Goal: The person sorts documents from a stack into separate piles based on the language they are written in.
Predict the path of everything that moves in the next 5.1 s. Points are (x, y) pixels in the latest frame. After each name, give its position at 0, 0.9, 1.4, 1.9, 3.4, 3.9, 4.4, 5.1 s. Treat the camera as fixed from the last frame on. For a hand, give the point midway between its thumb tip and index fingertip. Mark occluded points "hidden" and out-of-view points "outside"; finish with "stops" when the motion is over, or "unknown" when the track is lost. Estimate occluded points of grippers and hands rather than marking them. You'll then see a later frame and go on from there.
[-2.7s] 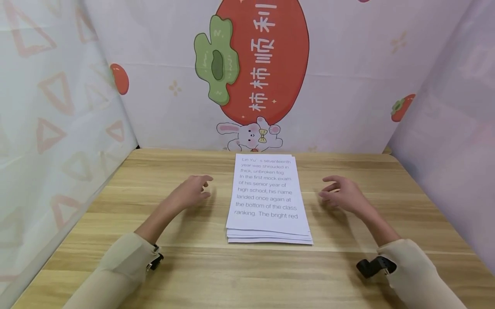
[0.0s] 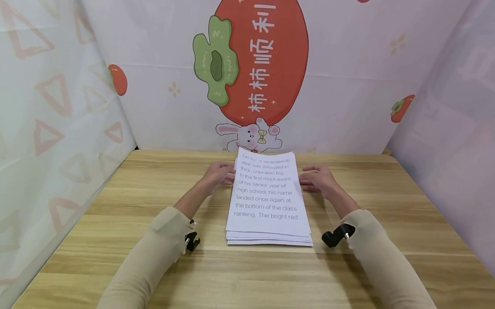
white sheet with English text: (267, 191) (267, 189) (266, 189) (267, 185) (249, 176) (237, 174) (220, 173) (202, 175)
left hand: (233, 167) (238, 177) (236, 178) (235, 179) (217, 165) (203, 164) (188, 165) (168, 165)
right hand: (303, 173) (299, 175) (297, 176) (298, 176) (285, 167) (271, 165) (257, 166) (238, 169)

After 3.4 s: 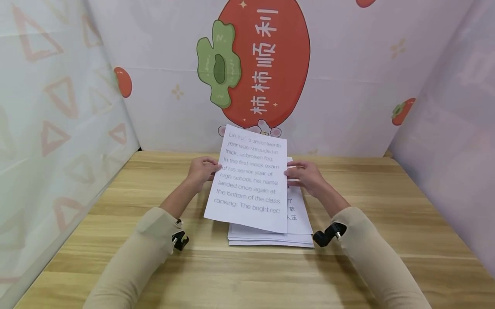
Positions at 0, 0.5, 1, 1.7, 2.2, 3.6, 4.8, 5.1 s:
white sheet with English text: (251, 177) (239, 176) (222, 174) (204, 176) (194, 180) (188, 189) stops
left hand: (219, 166) (206, 165) (191, 166) (171, 166) (162, 169) (157, 176) (191, 172) (201, 174)
right hand: (287, 169) (273, 167) (259, 168) (240, 170) (231, 174) (225, 177) (236, 177) (255, 174)

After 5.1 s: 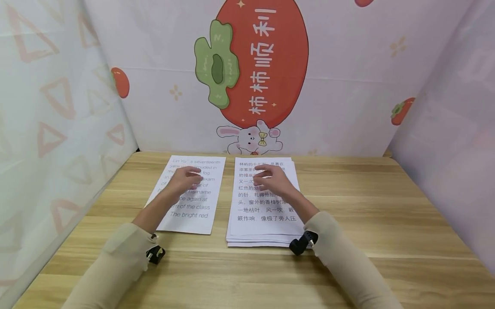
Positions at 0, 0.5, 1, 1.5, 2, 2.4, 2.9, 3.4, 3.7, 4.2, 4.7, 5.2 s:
white sheet with Chinese text: (265, 195) (265, 195) (265, 195) (265, 195) (265, 195) (266, 194) (268, 195) (267, 195) (267, 195) (274, 191) (281, 191) (291, 189)
left hand: (200, 175) (214, 176) (222, 178) (229, 179) (230, 178) (230, 177) (235, 179) (237, 182) (238, 182) (240, 181) (247, 180) (255, 178)
right hand: (254, 174) (276, 172) (294, 172) (298, 174) (298, 174) (298, 173) (301, 175) (300, 177) (298, 178) (305, 178) (311, 179) (322, 179)

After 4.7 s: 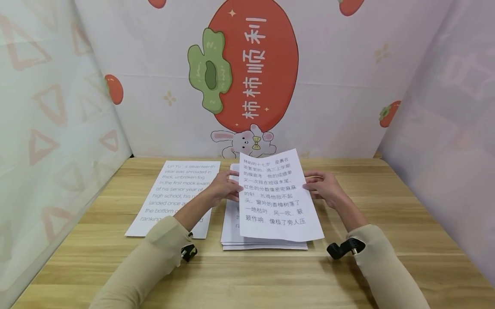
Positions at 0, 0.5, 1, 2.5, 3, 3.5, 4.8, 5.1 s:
white sheet with Chinese text: (275, 193) (285, 191) (293, 192) (315, 189) (325, 193) (335, 194) (344, 200) (342, 198)
left hand: (241, 183) (249, 182) (257, 182) (278, 185) (289, 188) (304, 196) (317, 203) (320, 206)
right hand: (304, 181) (314, 181) (324, 183) (347, 180) (355, 180) (364, 181) (370, 183) (375, 182)

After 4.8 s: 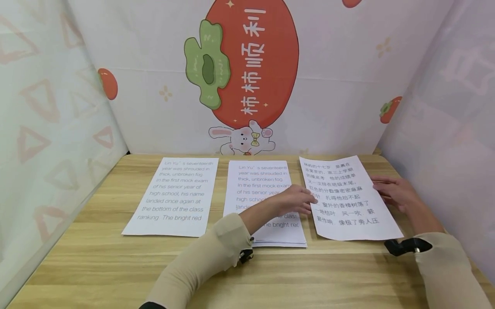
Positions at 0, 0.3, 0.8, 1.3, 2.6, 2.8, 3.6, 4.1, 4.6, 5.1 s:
left hand: (317, 201) (320, 204) (316, 202) (312, 198) (253, 178) (243, 175) (228, 178) stops
right hand: (370, 180) (375, 180) (381, 183) (362, 180) (307, 180) (305, 181) (300, 180) stops

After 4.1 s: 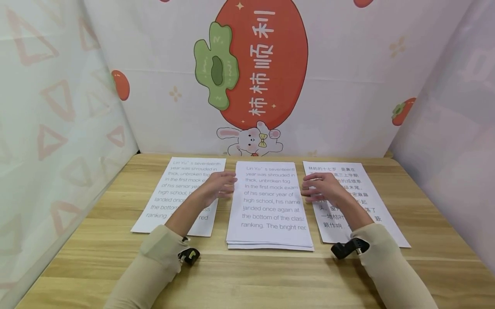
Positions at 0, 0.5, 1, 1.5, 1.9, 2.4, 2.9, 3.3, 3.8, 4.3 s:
left hand: (235, 178) (235, 177) (234, 177) (235, 177) (235, 176) (235, 174) (241, 181) (243, 186) (241, 185) (241, 182)

